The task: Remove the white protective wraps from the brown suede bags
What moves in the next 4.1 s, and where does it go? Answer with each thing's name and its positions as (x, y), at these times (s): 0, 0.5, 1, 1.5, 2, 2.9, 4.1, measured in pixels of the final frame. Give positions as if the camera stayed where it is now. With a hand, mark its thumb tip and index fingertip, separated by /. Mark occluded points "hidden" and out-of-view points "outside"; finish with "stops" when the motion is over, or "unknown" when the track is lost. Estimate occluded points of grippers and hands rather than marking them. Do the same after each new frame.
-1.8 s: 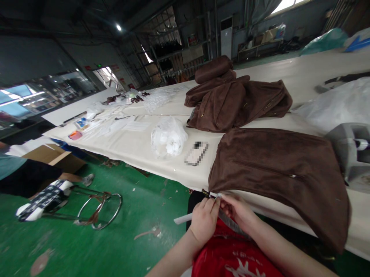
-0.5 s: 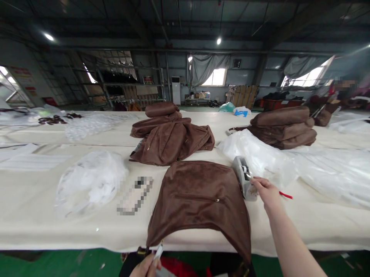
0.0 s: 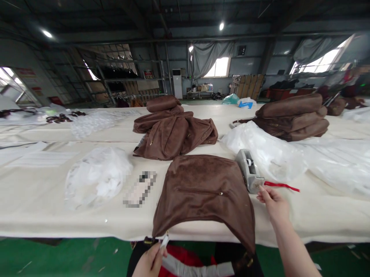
long white protective wrap: (165, 242) (164, 246) (163, 245) (164, 248) (165, 251) (162, 257) outside
left hand: (164, 248)/(164, 260) (163, 250)/(166, 261) (162, 253)/(167, 262) (163, 247)/(164, 263) (162, 248)/(167, 267) (156, 267)/(162, 250) (164, 264)/outside
right hand: (261, 187)/(259, 189) (218, 211)/(220, 214) (163, 247)/(170, 257) (165, 252)/(167, 262) (161, 251)/(168, 260) (162, 260)/(166, 271) (161, 252)/(156, 265)

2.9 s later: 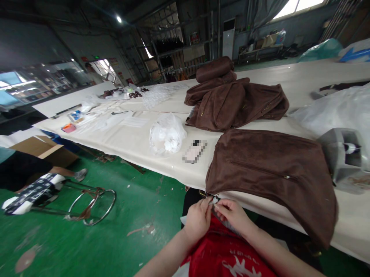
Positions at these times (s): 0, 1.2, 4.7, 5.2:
brown suede bag with zip pocket: (272, 168) (272, 168) hidden (246, 160)
long white protective wrap: (213, 202) (207, 222) hidden hidden
left hand: (208, 207)/(212, 198) (216, 207)/(218, 224) unknown
right hand: (214, 205)/(216, 213) (214, 199)/(209, 205) outside unknown

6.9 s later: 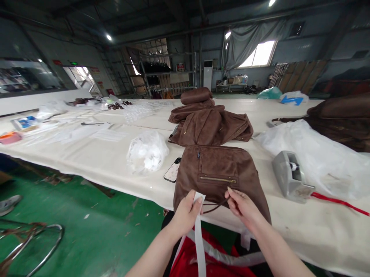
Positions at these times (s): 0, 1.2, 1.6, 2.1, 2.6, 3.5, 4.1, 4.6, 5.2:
long white protective wrap: (199, 231) (192, 237) (197, 236) (204, 223) (206, 226) (220, 212) (229, 199) (229, 200) (232, 200)
left hand: (202, 199)/(201, 207) (204, 229)/(197, 233) (209, 233)/(203, 236) (212, 225)/(207, 230) (217, 217)/(213, 226) (231, 199)/(227, 207) (230, 199)/(229, 203) (226, 197)/(226, 203) (224, 210)/(231, 198)
right hand: (228, 188)/(226, 198) (239, 206)/(238, 205) (232, 206)/(230, 206) (221, 213)/(220, 212) (227, 204)/(225, 216) (237, 210)/(234, 213) (233, 201)/(228, 210) (230, 199)/(227, 212) (234, 197)/(233, 212)

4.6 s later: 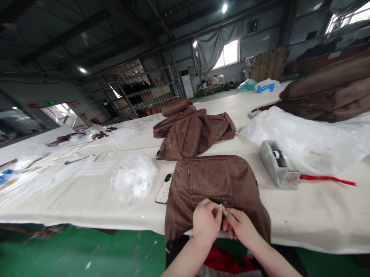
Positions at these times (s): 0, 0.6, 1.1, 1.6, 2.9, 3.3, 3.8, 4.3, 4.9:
long white protective wrap: (222, 209) (225, 209) (223, 211) (220, 212) (221, 214) (221, 217) (218, 220) (212, 244) (220, 216)
left hand: (218, 207)/(220, 214) (219, 222)/(223, 207) (223, 215)/(227, 219) (218, 214)/(219, 223) (221, 216)/(222, 228) (222, 220)/(224, 227) (218, 208)/(220, 224) (221, 213)/(225, 232) (214, 224)/(215, 212)
right hand: (222, 209)/(223, 223) (224, 207)/(228, 223) (224, 209)/(228, 221) (300, 173)/(297, 173) (296, 187)/(295, 189) (225, 217)/(232, 227) (226, 224)/(227, 229) (217, 216)/(225, 230) (223, 208)/(226, 228)

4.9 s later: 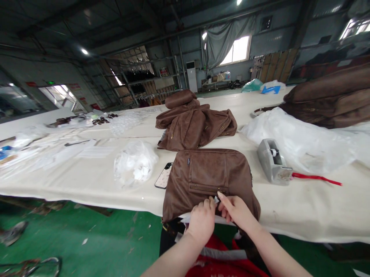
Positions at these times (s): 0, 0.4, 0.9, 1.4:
long white protective wrap: (215, 202) (216, 203) (205, 228) (200, 227)
left hand: (209, 209)/(210, 198) (209, 211)/(211, 199) (214, 203)/(213, 210) (212, 208)/(213, 211)
right hand: (219, 194)/(220, 211) (218, 207)/(220, 215) (216, 206)/(216, 213) (215, 204)/(214, 211)

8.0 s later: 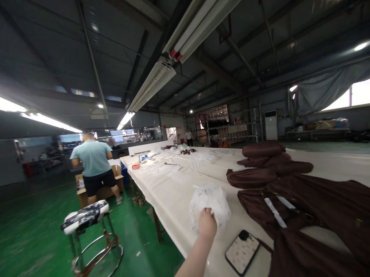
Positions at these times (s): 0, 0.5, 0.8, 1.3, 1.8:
brown suede bag: (318, 258) (318, 258) outside outside outside
small white protective wrap: hidden hidden (206, 215) outside outside
left hand: (212, 217)/(212, 212) (209, 224)/(212, 221) (208, 218)/(207, 211) outside outside

